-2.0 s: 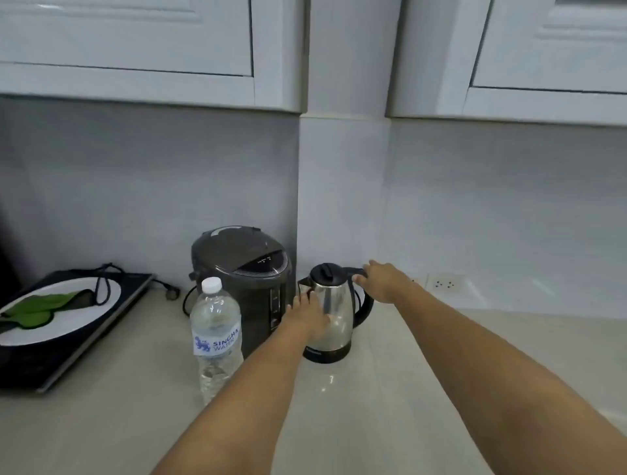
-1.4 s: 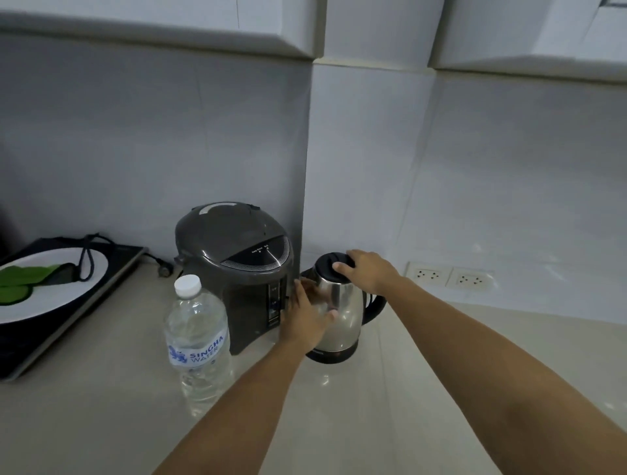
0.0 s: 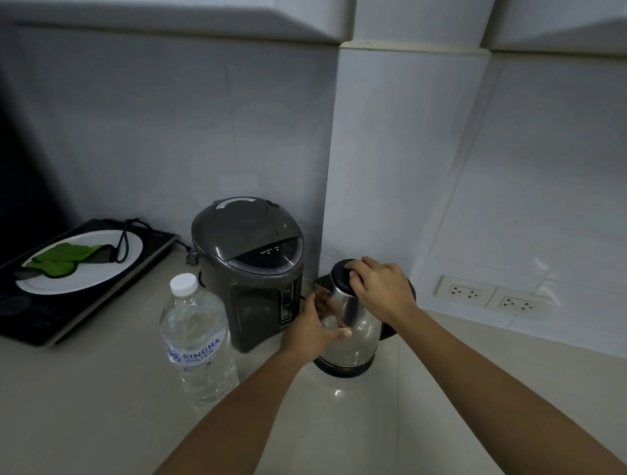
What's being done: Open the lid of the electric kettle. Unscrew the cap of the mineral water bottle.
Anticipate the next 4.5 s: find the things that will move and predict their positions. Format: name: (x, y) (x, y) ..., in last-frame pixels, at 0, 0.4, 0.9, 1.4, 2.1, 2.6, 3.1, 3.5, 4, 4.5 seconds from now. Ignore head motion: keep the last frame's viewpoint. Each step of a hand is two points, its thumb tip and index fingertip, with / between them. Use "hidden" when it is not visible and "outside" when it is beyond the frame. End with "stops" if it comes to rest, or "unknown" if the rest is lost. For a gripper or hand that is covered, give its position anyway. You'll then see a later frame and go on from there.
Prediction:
stainless steel electric kettle with black lid: (352, 324) (351, 323) (352, 321) (352, 322) (351, 321) (350, 322) (349, 320) (351, 359) (326, 440) (322, 426)
left hand: (354, 333)/(324, 297) (353, 333)/(323, 296) (352, 332)/(325, 296) (351, 333)/(325, 297) (353, 333)/(327, 299) (351, 332)/(321, 291) (348, 332)/(328, 294) (349, 378)/(328, 330) (317, 466)/(300, 390) (314, 455)/(297, 380)
right hand: (354, 269)/(350, 262) (357, 263)/(352, 257) (363, 272)/(364, 242) (389, 273)/(390, 235) (388, 292)/(430, 276) (367, 287)/(401, 274) (364, 287)/(405, 275) (375, 326)/(430, 313) (348, 423)/(408, 397) (346, 408)/(414, 390)

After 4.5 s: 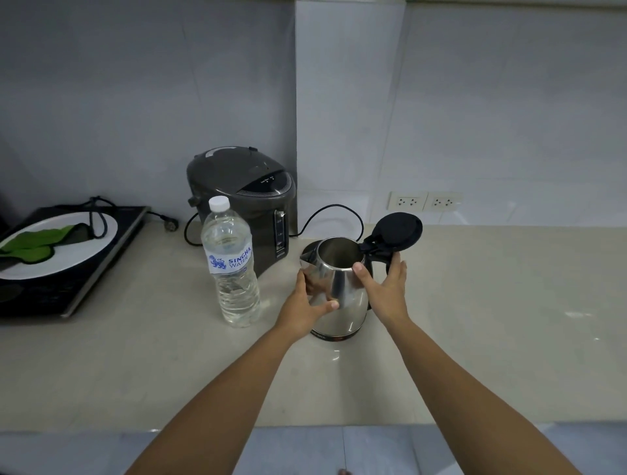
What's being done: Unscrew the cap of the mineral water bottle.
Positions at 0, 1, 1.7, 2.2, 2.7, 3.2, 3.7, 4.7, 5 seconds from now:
clear plastic Singha water bottle: (231, 263) (231, 266) (240, 278) stops
white bottle cap: (219, 204) (220, 204) (225, 215) stops
left hand: (339, 304)/(311, 271) (248, 281)/(214, 255) (254, 290)/(231, 269) (247, 297)/(230, 276) stops
right hand: (355, 264)/(393, 249) (298, 257)/(292, 253) (240, 213)/(241, 207) (212, 223)/(227, 214) (210, 215)/(230, 215) (213, 214)/(228, 211) (204, 225)/(234, 223) (205, 216)/(228, 214) (219, 214)/(211, 207)

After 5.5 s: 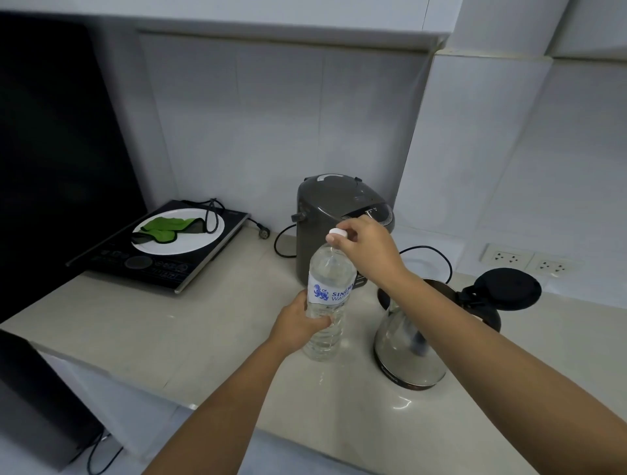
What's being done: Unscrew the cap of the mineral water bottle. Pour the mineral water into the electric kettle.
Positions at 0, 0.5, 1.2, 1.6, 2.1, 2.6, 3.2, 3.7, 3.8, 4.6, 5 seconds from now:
clear plastic Singha water bottle: (329, 295) (329, 296) (328, 295) (329, 295) (329, 294) (330, 296) (339, 283) (397, 323) (414, 337) (515, 414) (538, 420)
white bottle cap: (338, 234) (337, 237) (366, 306) (345, 364) (343, 380) stops
left hand: (332, 319)/(321, 294) (332, 321)/(321, 296) (333, 319)/(321, 295) (338, 311)/(312, 271) (336, 306)/(319, 272) (339, 277)/(312, 247) (353, 266)/(331, 237) (412, 285)/(388, 262) (422, 287)/(402, 271) (431, 343)/(404, 310) (428, 341)/(395, 304)
right hand: (328, 233)/(335, 229) (350, 241)/(327, 226) (369, 312)/(368, 298) (352, 377)/(352, 382) (344, 372)/(350, 348) (301, 321)/(342, 295) (313, 304)/(340, 290) (375, 344)/(401, 321) (392, 354)/(420, 328) (500, 430)/(510, 389) (518, 424)/(526, 391)

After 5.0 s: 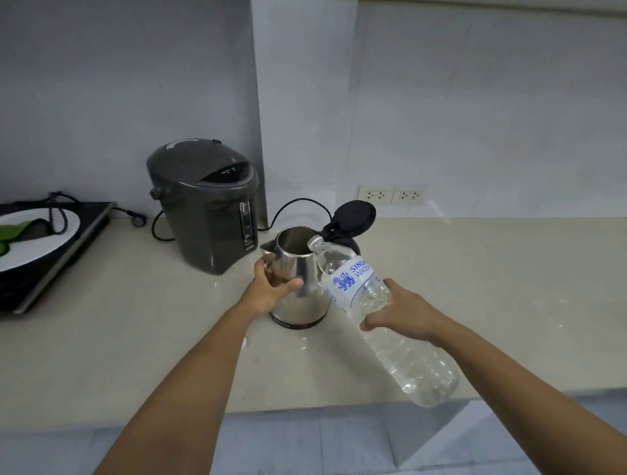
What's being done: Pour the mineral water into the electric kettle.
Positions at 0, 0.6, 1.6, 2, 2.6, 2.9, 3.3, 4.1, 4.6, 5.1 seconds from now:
clear plastic Singha water bottle: (378, 317) (385, 310) (386, 305) (387, 305) (389, 304) (389, 304) (389, 303) (391, 305) (391, 303) (383, 316)
right hand: (362, 326)/(371, 298) (366, 319)/(376, 287) (367, 318)/(378, 278) (368, 317)/(379, 275) (371, 315)/(380, 275) (369, 316)/(379, 273) (371, 314)/(380, 273) (370, 315)/(380, 274) (370, 314)/(382, 276) (364, 331)/(378, 289)

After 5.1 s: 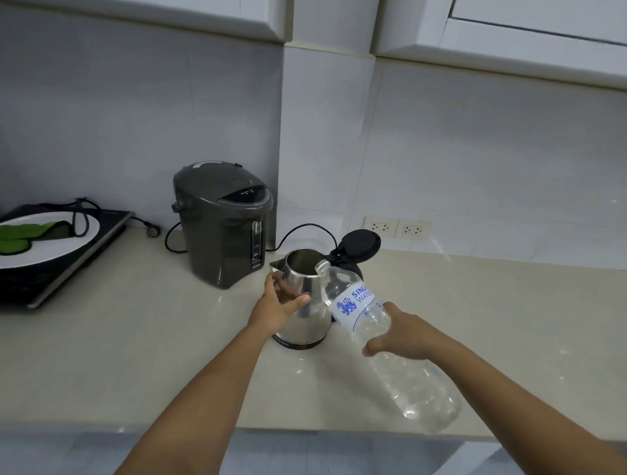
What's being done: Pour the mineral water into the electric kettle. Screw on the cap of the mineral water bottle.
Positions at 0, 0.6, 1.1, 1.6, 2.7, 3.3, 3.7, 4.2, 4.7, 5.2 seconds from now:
clear plastic Singha water bottle: (381, 340) (348, 337) (280, 315) (208, 282) (211, 273) (211, 274) (209, 270) (208, 264) stops
white bottle cap: hidden (244, 356) (217, 334) (158, 261) (205, 212) (204, 213) (200, 212) stops
left hand: (309, 297)/(281, 275) (236, 366)/(243, 348) (218, 341)/(214, 327) (159, 264)/(163, 251) (205, 210)/(210, 201) (213, 207)/(210, 201) (205, 211)/(216, 197) (211, 206)/(199, 201) (206, 209)/(205, 202) (204, 208)/(202, 196)
right hand: (362, 352)/(378, 314) (332, 358)/(355, 325) (264, 341)/(291, 300) (184, 304)/(219, 274) (195, 300)/(218, 259) (193, 302)/(217, 261) (194, 288)/(215, 249) (193, 283)/(212, 244) stops

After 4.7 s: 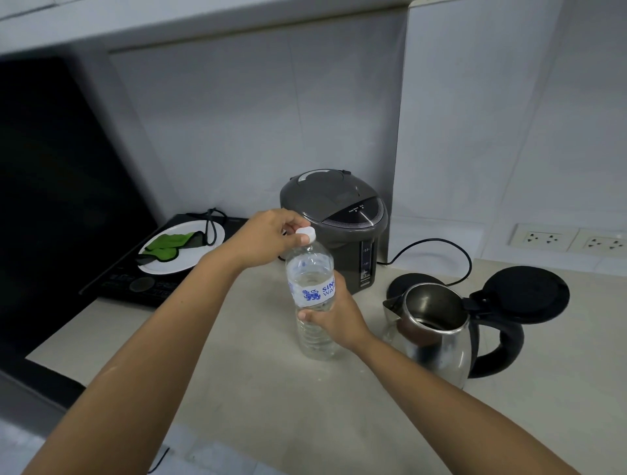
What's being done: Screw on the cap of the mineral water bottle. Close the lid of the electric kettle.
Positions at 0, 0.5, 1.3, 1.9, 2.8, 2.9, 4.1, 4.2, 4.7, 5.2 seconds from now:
stainless steel electric kettle with black lid: (430, 340) (430, 340) (430, 340) (430, 340) (428, 347) (427, 347) (427, 350) (427, 350) (426, 345) (438, 297)
left hand: (309, 239)/(309, 230) (307, 240)/(305, 223) (375, 371)/(358, 324) (427, 366)/(398, 309) (427, 363)/(397, 317) (426, 363)/(398, 320) (429, 366)/(398, 314) (428, 366)/(397, 312) (424, 366)/(398, 319) (438, 310)/(414, 274)
right hand: (299, 317)/(318, 274) (297, 319)/(317, 270) (413, 382)/(416, 356) (521, 338)/(545, 301) (501, 276)/(494, 265) (495, 276)/(489, 254) (421, 317)/(425, 281) (426, 320)/(439, 279) (473, 335)/(512, 312) (488, 274)/(516, 260)

